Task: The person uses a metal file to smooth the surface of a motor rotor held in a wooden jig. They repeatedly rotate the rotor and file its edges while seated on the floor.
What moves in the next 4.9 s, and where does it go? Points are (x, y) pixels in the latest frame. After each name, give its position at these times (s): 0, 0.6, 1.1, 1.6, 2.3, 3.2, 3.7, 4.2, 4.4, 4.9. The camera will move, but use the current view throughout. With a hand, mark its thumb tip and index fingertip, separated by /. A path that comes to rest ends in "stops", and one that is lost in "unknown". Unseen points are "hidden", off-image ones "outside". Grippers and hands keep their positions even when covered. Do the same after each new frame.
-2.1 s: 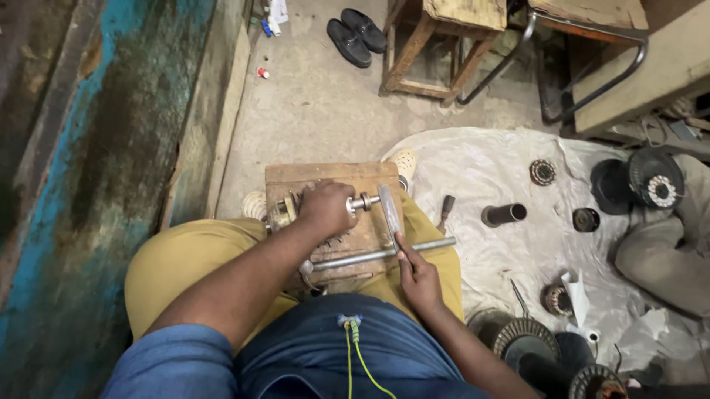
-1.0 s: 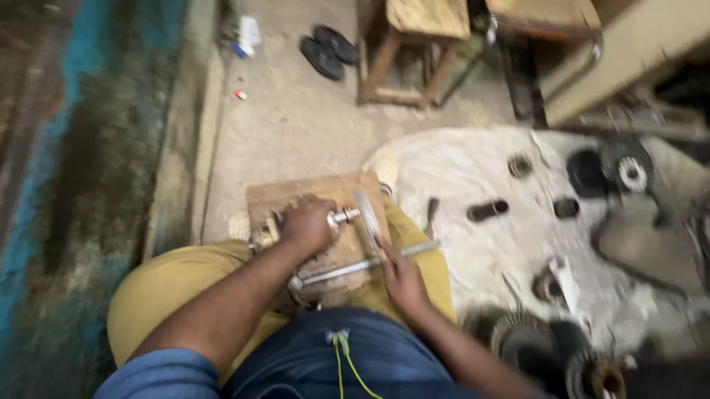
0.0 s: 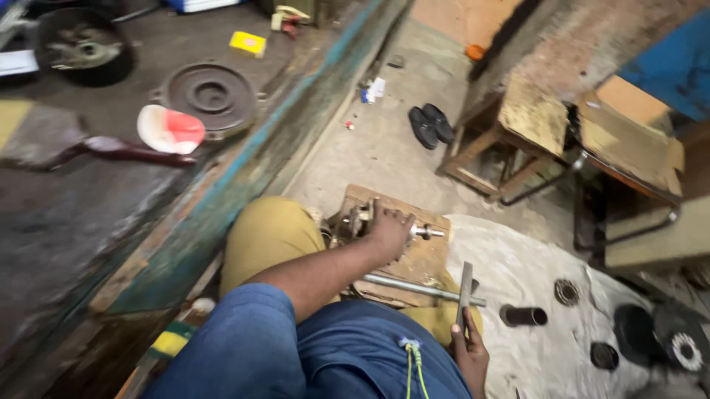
flat metal file: (465, 296) (435, 282) (419, 265) stops
left hand: (408, 242)/(416, 209) (411, 242)/(423, 220) (414, 234)/(429, 221) (413, 231)/(427, 219) stops
right hand: (453, 324)/(465, 307) (435, 304)/(442, 286) (418, 291)/(424, 265) (397, 288)/(387, 311) (375, 295)/(378, 311) (375, 294)/(389, 307) (380, 302)/(386, 326) (370, 300)/(373, 313) (373, 304)/(370, 320) (373, 303)/(365, 315)

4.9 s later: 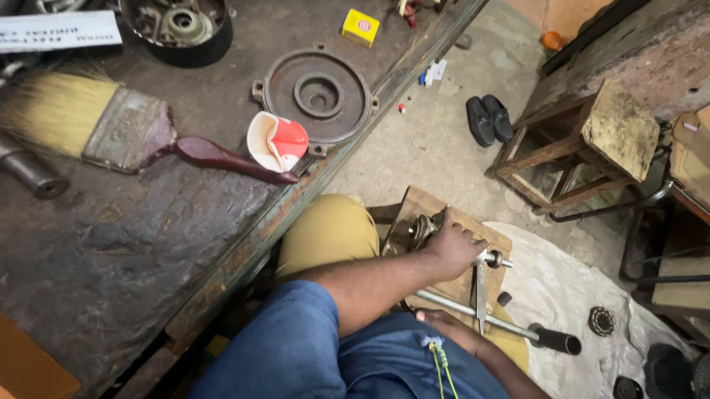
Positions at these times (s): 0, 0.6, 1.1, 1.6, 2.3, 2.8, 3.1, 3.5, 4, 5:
left hand: (475, 252)/(490, 241) (472, 253)/(489, 240) (475, 252)/(490, 240) (472, 252)/(488, 241) (470, 254)/(489, 240) (474, 262)/(488, 240) (466, 254)/(491, 237) (461, 256)/(486, 237) (455, 258)/(481, 242) (453, 259)/(478, 244)
right hand: (419, 316)/(405, 323) (420, 322)/(412, 323) (427, 323)/(416, 320) (423, 320)/(414, 321) (425, 329)/(410, 316) (426, 297)/(431, 294) (428, 307)/(431, 300) (420, 328)/(414, 343) (405, 324)/(402, 335) (408, 320)/(400, 321)

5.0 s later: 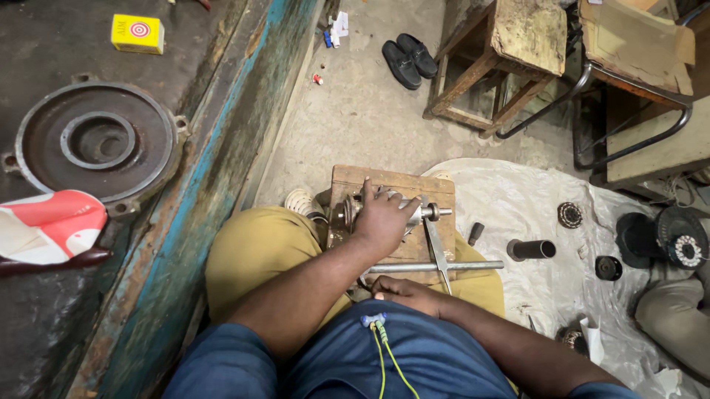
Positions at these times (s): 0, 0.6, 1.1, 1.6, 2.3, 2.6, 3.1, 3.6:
right hand: (375, 296)/(371, 299) (377, 296)/(372, 302) (385, 279)/(392, 279) (375, 307)/(366, 312) (379, 293)/(381, 292) (375, 308)/(365, 305) (392, 270)/(401, 272) (450, 224)/(448, 209)

